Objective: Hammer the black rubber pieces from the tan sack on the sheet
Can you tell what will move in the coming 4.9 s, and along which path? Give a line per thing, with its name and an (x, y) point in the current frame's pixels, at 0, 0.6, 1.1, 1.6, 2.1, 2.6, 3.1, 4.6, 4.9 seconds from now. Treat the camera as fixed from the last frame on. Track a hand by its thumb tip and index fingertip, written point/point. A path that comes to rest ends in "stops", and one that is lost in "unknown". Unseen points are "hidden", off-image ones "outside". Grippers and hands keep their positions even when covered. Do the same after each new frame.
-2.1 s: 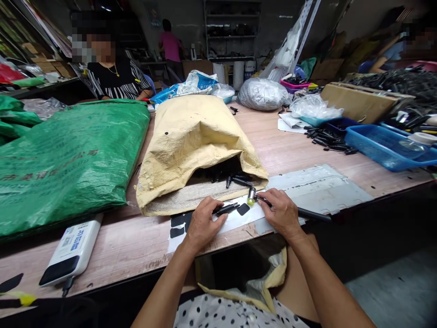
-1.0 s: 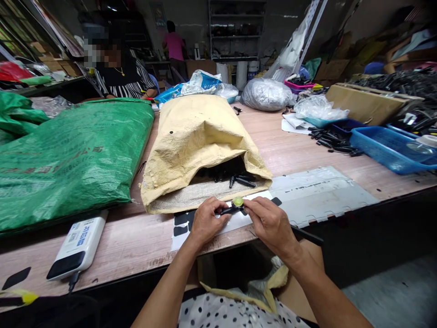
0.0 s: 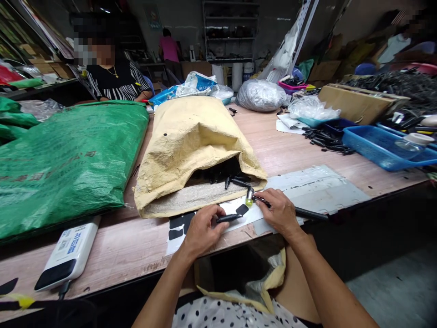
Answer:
small mallet with yellow tip: (250, 197) (250, 197) (250, 197) (250, 197) (240, 196) (227, 205) (241, 197) (246, 200) (247, 198)
black rubber piece: (227, 183) (227, 183) (228, 182) (222, 205) (221, 211) (219, 212) (222, 211) hidden hidden
right hand: (260, 200)/(255, 195) (260, 200)/(255, 195) (259, 200)/(255, 195) (259, 200)/(256, 196) (250, 202)/(243, 195) (237, 210)/(229, 204) (250, 202)/(243, 196) (256, 202)/(253, 198) (256, 202)/(253, 197)

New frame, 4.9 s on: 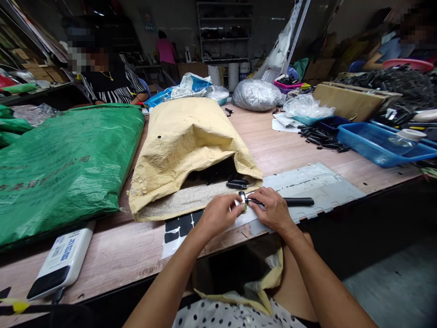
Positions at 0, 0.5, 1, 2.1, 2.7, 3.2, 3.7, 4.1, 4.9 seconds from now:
small mallet with yellow tip: (243, 199) (242, 200) (242, 201) (226, 204) (242, 197) stops
black rubber piece: (236, 186) (234, 187) (220, 210) (217, 212) (220, 211) (224, 220) hidden hidden hidden
left hand: (244, 212)/(247, 214) (230, 194)/(229, 191) (219, 215)/(222, 209) (217, 216)/(220, 210) (216, 217)/(218, 211) (223, 225)/(225, 225) (233, 285)/(235, 274) (255, 281)/(257, 277) (220, 207)/(220, 204)
right hand: (252, 203)/(249, 198) (251, 202)/(249, 199) (252, 202)/(248, 198) (236, 208)/(229, 201) (251, 201)/(246, 197) stops

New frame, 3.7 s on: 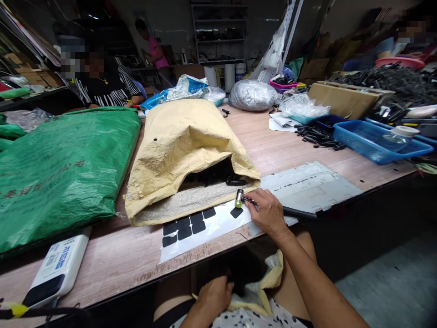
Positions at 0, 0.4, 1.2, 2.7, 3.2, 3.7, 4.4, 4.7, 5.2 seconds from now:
small mallet with yellow tip: (240, 198) (239, 198) (239, 198) (227, 209) (239, 195) stops
black rubber piece: hidden hidden (217, 204) (217, 216) (217, 215) (228, 230) hidden hidden hidden
left hand: (233, 287)/(235, 275) (254, 282)/(257, 278) (218, 208)/(218, 205) (219, 219)/(220, 213) (219, 219)/(219, 214) (231, 237)/(233, 234) (244, 294)/(247, 277) (227, 185)/(226, 180) (216, 186)/(216, 184)
right hand: (248, 201)/(244, 197) (248, 201)/(244, 197) (248, 201)/(244, 197) (237, 213)/(229, 206) (249, 198)/(243, 194) stops

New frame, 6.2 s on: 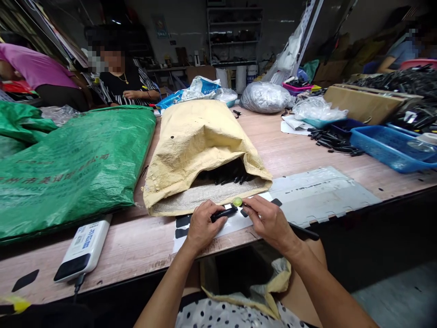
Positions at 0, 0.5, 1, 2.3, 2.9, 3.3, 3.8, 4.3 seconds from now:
small mallet with yellow tip: (238, 201) (234, 202) (244, 196) (249, 196) (248, 196) (248, 196) (248, 196) (240, 197)
black rubber piece: hidden hidden hidden hidden hidden (228, 181) (230, 210) (227, 212)
left hand: (226, 216)/(227, 210) (225, 217)/(226, 211) (223, 217)/(225, 212) (242, 278)/(244, 268) (234, 189)/(233, 185) (227, 185)/(225, 183) (230, 214)/(232, 209) (226, 216)/(230, 210)
right hand: (248, 207)/(241, 201) (245, 208)/(236, 201) (255, 200)/(249, 196) (257, 200)/(253, 196) (257, 200)/(253, 196) unknown

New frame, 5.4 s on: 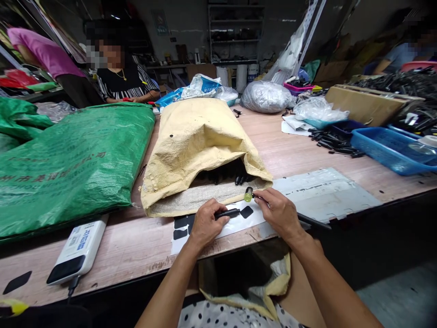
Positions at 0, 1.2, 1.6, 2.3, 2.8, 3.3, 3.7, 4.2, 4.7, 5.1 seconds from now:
small mallet with yellow tip: (249, 194) (251, 191) (251, 191) (251, 195) (251, 195) (251, 194) (251, 195) (252, 191) (231, 208) (236, 205)
black rubber piece: (227, 213) (232, 212) (233, 212) (258, 287) hidden hidden hidden hidden hidden hidden
black rubber piece: hidden hidden hidden hidden hidden hidden (227, 205) (230, 212) (222, 212) (226, 212)
left hand: (226, 217)/(229, 213) (229, 213)/(230, 213) (230, 214)/(231, 214) (255, 294)/(257, 285) (258, 288)/(258, 281) (218, 179)/(212, 181) (225, 209)/(221, 207) (226, 217)/(227, 212) (227, 216)/(229, 214) (227, 216)/(229, 211)
right hand: (259, 198)/(254, 194) (233, 214)/(241, 215) (235, 215)/(242, 215) (258, 198)/(262, 196) (258, 198)/(262, 196) (258, 197)/(262, 197) (259, 198)/(262, 196) (262, 198)/(258, 191) (242, 216)/(233, 207) (248, 212)/(240, 204)

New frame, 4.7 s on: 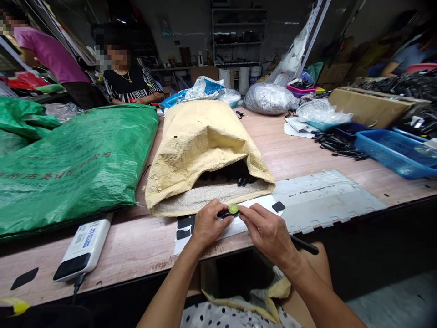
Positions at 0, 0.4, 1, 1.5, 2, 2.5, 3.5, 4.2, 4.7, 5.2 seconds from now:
small mallet with yellow tip: (234, 209) (239, 206) (250, 197) (250, 197) (250, 197) (250, 197) (251, 197) (252, 194) (235, 207) (241, 205)
black rubber piece: (225, 213) (229, 213) (230, 212) (229, 214) (256, 261) hidden hidden hidden hidden hidden
black rubber piece: hidden hidden hidden hidden hidden hidden (234, 187) (233, 212) (226, 213) (230, 212)
left hand: (230, 216)/(231, 215) (230, 217)/(232, 212) (227, 217)/(228, 211) (227, 218)/(227, 212) (249, 260)/(252, 257) (240, 282)/(240, 272) (231, 195)/(230, 192) (229, 217)/(230, 211) stops
right hand: (245, 217)/(236, 208) (251, 213)/(243, 205) (260, 202)/(257, 198) (261, 203)/(258, 198) (260, 203)/(258, 199) (260, 203)/(258, 199) (260, 203)/(258, 200) (262, 201)/(258, 195) (247, 216)/(238, 206) (252, 212)/(245, 204)

